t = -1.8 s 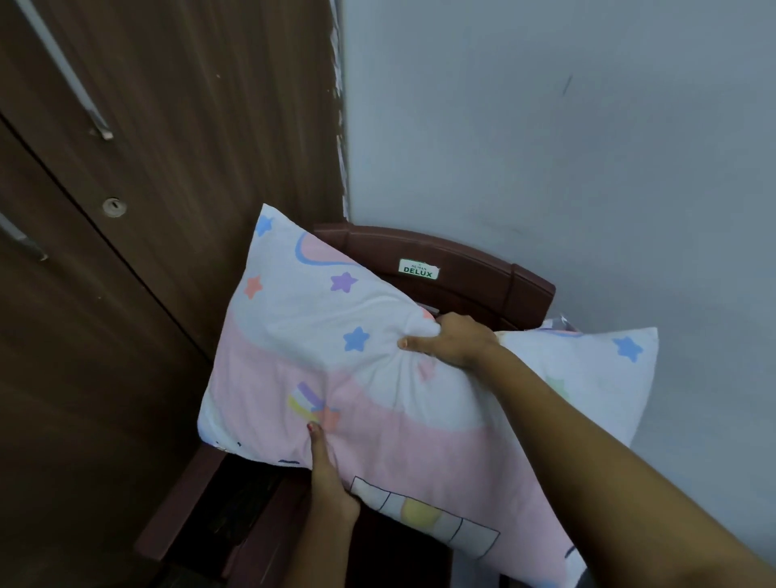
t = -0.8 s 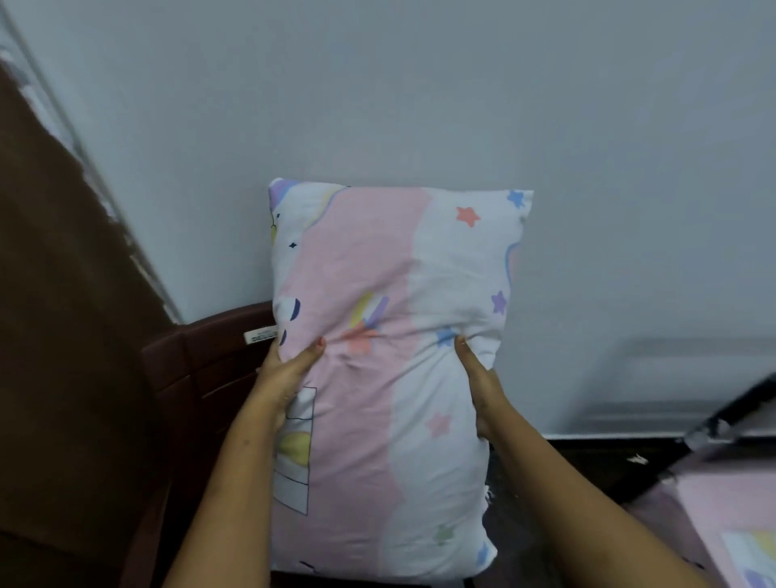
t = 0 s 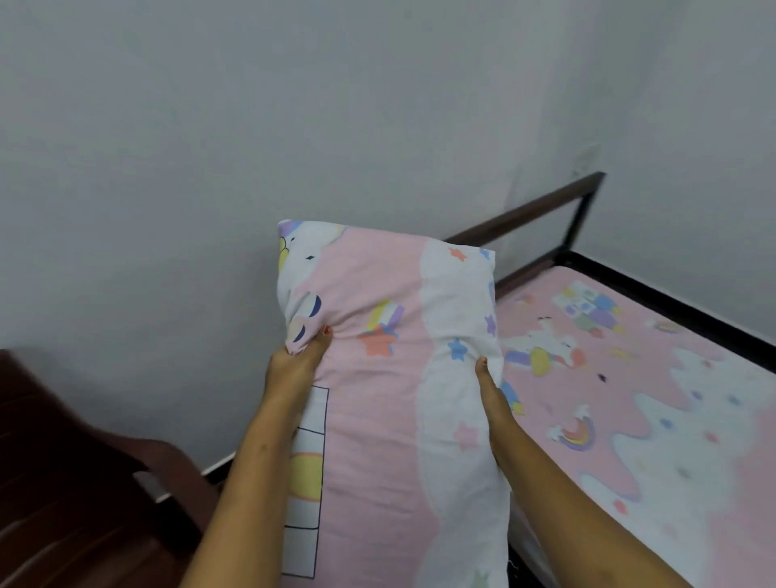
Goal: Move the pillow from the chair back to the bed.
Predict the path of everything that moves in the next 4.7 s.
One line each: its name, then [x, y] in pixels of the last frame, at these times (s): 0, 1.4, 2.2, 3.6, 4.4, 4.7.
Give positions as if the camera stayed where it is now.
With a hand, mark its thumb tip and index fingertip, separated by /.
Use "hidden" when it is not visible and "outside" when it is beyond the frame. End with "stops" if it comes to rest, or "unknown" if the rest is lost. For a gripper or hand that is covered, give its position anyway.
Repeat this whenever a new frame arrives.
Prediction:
pink and white patterned pillow: [394, 424] [573, 301] [568, 296] [532, 332] [522, 328] [522, 328]
left hand: [329, 329]/[320, 325] [573, 219]/[558, 222] [565, 225]/[555, 233] [547, 308]/[552, 298] [542, 314]/[539, 304] [530, 325]/[530, 315]
right hand: [476, 357]/[469, 377] [672, 293]/[652, 315] [648, 288]/[633, 308] [554, 308]/[570, 304] [553, 310]/[568, 309] [533, 334]/[541, 327]

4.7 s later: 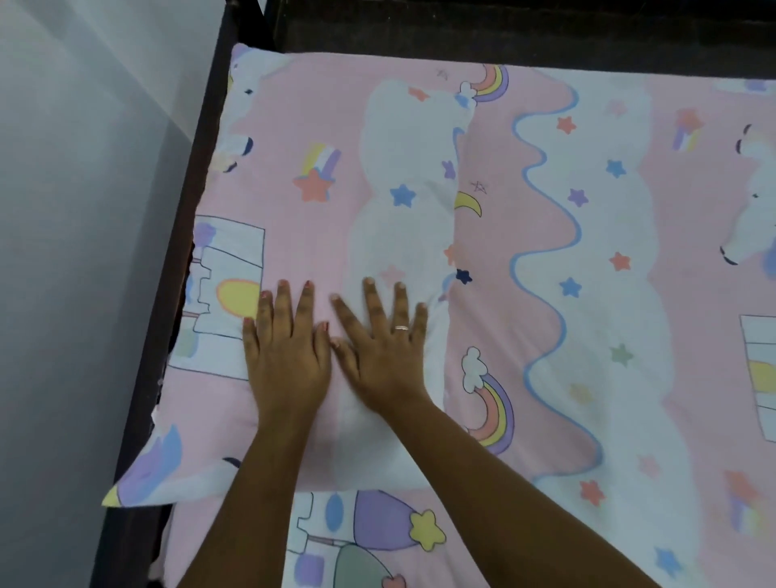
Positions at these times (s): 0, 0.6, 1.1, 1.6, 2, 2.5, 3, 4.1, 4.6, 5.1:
left hand: [319, 323]/[303, 285] [360, 496]/[319, 461] outside outside/[270, 566] [411, 545]/[392, 507] [576, 575]/[549, 533] outside/[747, 506] outside outside outside
right hand: [338, 336]/[341, 295] [486, 370]/[484, 337] outside outside/[290, 550] [408, 557]/[396, 528] outside outside outside outside outside

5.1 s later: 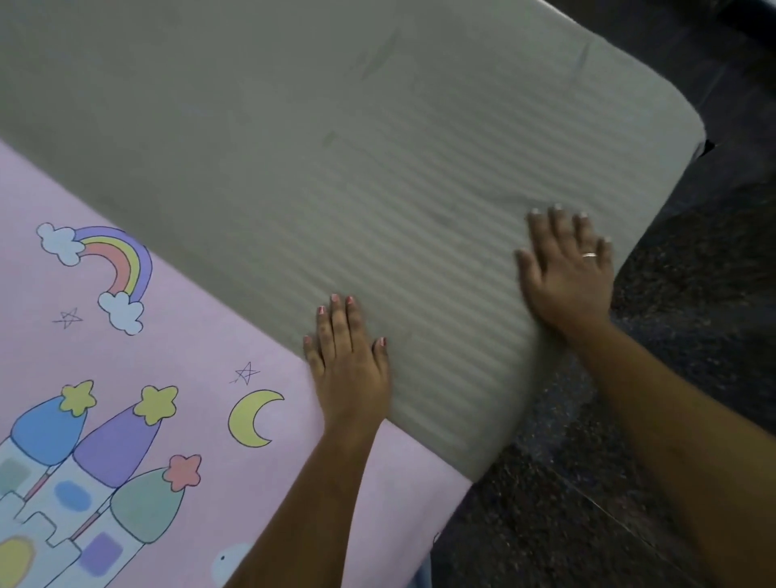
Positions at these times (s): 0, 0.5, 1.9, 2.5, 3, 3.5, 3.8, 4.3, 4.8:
left hand: [376, 337]/[345, 305] [448, 313]/[411, 284] [486, 264]/[440, 263] [370, 209]/[335, 198] [332, 187]/[292, 178] [317, 139]/[275, 133] [315, 135]/[274, 127] [314, 193]/[273, 194] [369, 325]/[323, 330]
right hand: [522, 254]/[538, 216] [467, 268]/[461, 234] [445, 217]/[419, 191] [448, 32]/outside [354, 76]/[334, 55] [284, 123]/[249, 103] [324, 4]/outside [312, 190]/[274, 169] [357, 283]/[319, 256]

